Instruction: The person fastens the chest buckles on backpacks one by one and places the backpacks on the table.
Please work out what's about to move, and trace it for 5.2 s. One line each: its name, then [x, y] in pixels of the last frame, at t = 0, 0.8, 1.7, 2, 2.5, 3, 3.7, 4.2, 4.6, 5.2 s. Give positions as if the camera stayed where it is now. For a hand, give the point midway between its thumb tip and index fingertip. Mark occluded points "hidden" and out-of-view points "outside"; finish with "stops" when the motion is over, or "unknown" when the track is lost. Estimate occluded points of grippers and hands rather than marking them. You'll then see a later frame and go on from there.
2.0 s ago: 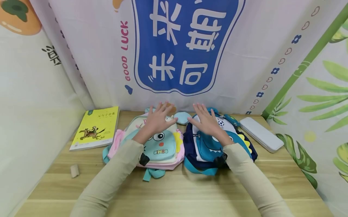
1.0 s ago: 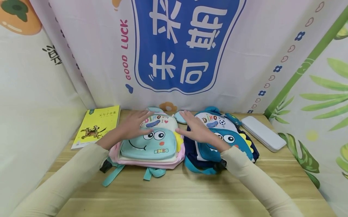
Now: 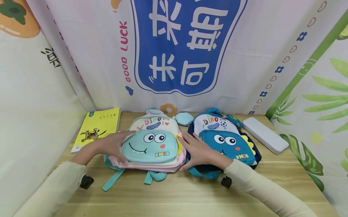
pink and mint dinosaur backpack: [151, 143] [151, 143] [151, 143] [151, 140] [151, 138] [149, 136] [154, 133] [160, 131] [165, 129] [163, 128]
left hand: [129, 145] [129, 150] [130, 151] [130, 150] [128, 148] [128, 145] [134, 144] [143, 144] [152, 142] [151, 140]
right hand: [173, 152] [173, 151] [174, 150] [175, 144] [174, 136] [170, 126] [171, 121] [173, 115] [171, 108] [161, 106]

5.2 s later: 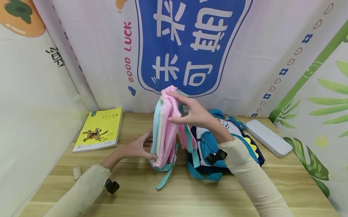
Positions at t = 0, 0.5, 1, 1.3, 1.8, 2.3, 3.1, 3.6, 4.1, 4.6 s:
pink and mint dinosaur backpack: [166, 128] [163, 129] [162, 129] [161, 129] [158, 128] [155, 128] [150, 127] [148, 128] [145, 128] [142, 131]
left hand: [153, 140] [149, 116] [158, 104] [157, 106] [153, 108] [147, 108] [137, 108] [135, 107] [130, 108] [124, 111]
right hand: [164, 106] [160, 106] [158, 107] [157, 109] [158, 111] [161, 120] [167, 134] [163, 144] [159, 148] [155, 151]

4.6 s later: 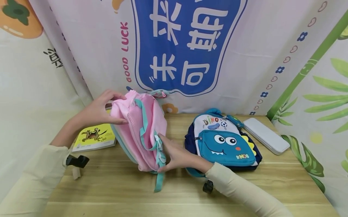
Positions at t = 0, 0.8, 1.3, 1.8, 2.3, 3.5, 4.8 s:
pink and mint dinosaur backpack: [140, 130] [139, 133] [141, 137] [143, 139] [145, 140] [146, 142] [147, 143]
left hand: [122, 111] [118, 116] [115, 124] [113, 131] [113, 138] [114, 147] [132, 137]
right hand: [153, 150] [155, 152] [157, 154] [160, 154] stops

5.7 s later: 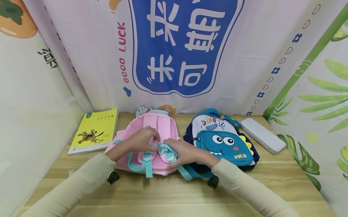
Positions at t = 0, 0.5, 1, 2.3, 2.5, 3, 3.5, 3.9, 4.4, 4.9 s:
left hand: [154, 147] [155, 148] [152, 148] [145, 148] stops
right hand: [159, 155] [159, 156] [159, 155] [161, 154] [159, 153] [152, 154] [152, 155] [152, 153] stops

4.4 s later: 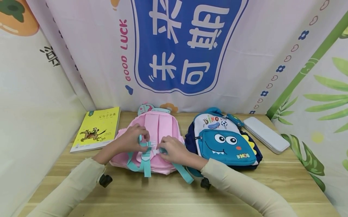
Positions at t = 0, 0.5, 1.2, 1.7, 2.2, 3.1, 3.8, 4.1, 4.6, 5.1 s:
right hand: [154, 151] [154, 150] [158, 148] [158, 145] stops

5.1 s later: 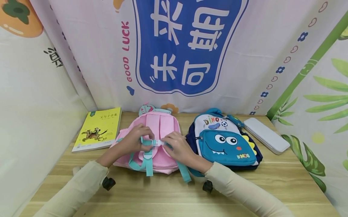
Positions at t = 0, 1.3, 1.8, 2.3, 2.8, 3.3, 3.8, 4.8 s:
left hand: [148, 144] [145, 145] [145, 148] [145, 148] [148, 143] [158, 136] [171, 134] [202, 148]
right hand: [157, 143] [153, 145] [152, 148] [152, 149] [152, 148] [157, 142] [175, 137] [215, 141]

